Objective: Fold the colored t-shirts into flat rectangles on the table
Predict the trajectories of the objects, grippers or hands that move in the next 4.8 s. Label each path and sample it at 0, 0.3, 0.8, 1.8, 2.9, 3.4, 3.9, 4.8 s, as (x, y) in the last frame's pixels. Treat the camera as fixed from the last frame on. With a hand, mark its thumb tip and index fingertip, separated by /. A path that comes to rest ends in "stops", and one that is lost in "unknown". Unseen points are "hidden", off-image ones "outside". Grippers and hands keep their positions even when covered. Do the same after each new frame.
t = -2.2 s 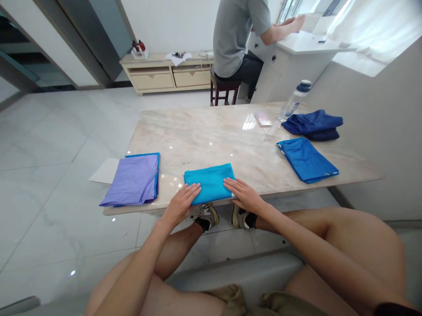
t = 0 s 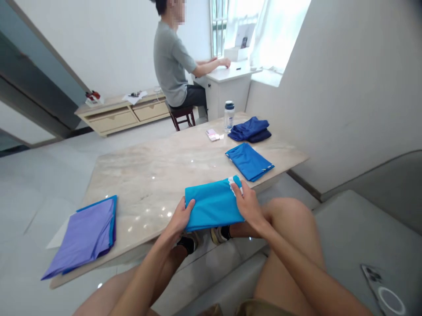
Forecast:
turquoise t-shirt with white print: (212, 204) (242, 176) (252, 161) stops
lavender printed t-shirt: (84, 236) (84, 236) (84, 236) (84, 236) (84, 236) (90, 229) (21, 222) (166, 173)
left hand: (196, 197)/(196, 195) (224, 163)/(221, 167) (247, 141)/(245, 136) (208, 173)/(208, 168) (131, 306)/(139, 290) (96, 235)/(94, 233) outside (60, 188)/(69, 189)
right hand: (233, 183)/(233, 189) (264, 170)/(261, 173) (274, 159)/(275, 157) (260, 196)/(262, 198) unknown

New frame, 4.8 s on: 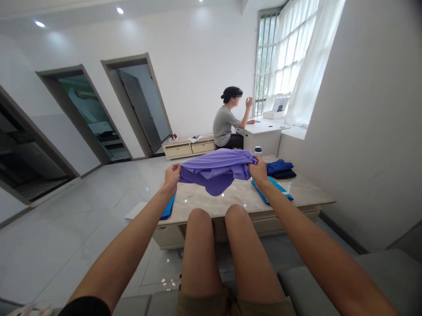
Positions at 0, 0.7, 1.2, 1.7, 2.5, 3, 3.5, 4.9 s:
lavender printed t-shirt: (216, 169) (212, 173) (214, 176) (218, 189) (223, 206) (209, 181) (217, 178) (219, 193)
left hand: (187, 164)/(184, 167) (184, 165)/(183, 170) (183, 152)/(177, 159) (196, 169)/(195, 169) (203, 214)/(201, 218) (190, 165)/(184, 166) (186, 171)/(182, 164) (168, 191)/(171, 194)
right hand: (243, 163)/(244, 159) (245, 146)/(241, 150) (247, 148)/(247, 151) unknown

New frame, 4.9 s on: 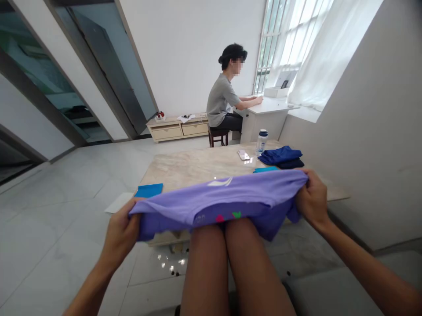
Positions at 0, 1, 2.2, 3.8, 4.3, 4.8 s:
lavender printed t-shirt: (221, 200) (215, 200) (214, 186) stops
left hand: (139, 204)/(146, 205) (195, 203)/(193, 195) (197, 182)/(197, 176) unknown
right hand: (298, 176)/(292, 172) (234, 196)/(234, 189) (229, 171)/(226, 166) unknown

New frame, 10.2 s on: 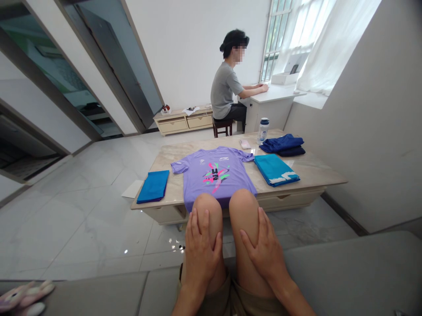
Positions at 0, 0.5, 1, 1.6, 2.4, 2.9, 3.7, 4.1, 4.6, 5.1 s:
lavender printed t-shirt: (215, 174) (215, 174) (214, 172) (214, 178) (213, 183) (211, 185) (212, 185) (217, 185) (216, 186) (213, 184)
left hand: (214, 232)/(207, 211) (180, 220)/(177, 222) (191, 203)/(188, 210) (197, 188)/(198, 186) (199, 188)/(197, 182) (195, 184)/(193, 179) (195, 186)/(193, 180) (199, 185)/(197, 178) stops
right hand: (242, 231)/(259, 209) (257, 216)/(256, 217) (251, 199)/(255, 203) (239, 183)/(237, 180) (235, 185)/(234, 178) (249, 169)/(249, 169) (242, 163)/(246, 165) (252, 164)/(258, 166) (255, 164)/(258, 166) (228, 165)/(231, 171)

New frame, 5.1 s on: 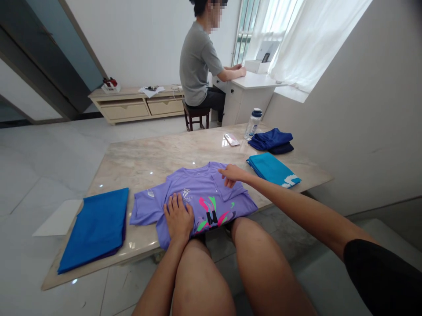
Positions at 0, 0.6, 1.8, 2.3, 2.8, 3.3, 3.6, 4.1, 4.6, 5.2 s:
lavender printed t-shirt: (203, 200) (202, 200) (207, 199) (207, 200) (208, 199) (208, 200) (208, 200) (208, 201) (207, 200) (218, 197)
left hand: (186, 204)/(179, 194) (185, 205)/(180, 194) (147, 206)/(140, 210) (142, 209)/(141, 213) (150, 208)/(146, 215) (144, 212)/(143, 218) (147, 204)/(140, 211) (135, 214)/(129, 217) (152, 199)/(149, 203) (199, 183)/(198, 178)
right hand: (219, 170)/(224, 178) (220, 171)/(220, 171) (226, 187)/(225, 176) (226, 187)/(225, 176) (226, 187)/(225, 175) (226, 187)/(225, 176) (226, 186)/(226, 176) (225, 187)/(225, 176) (224, 186)/(224, 175) (241, 181)/(234, 172)

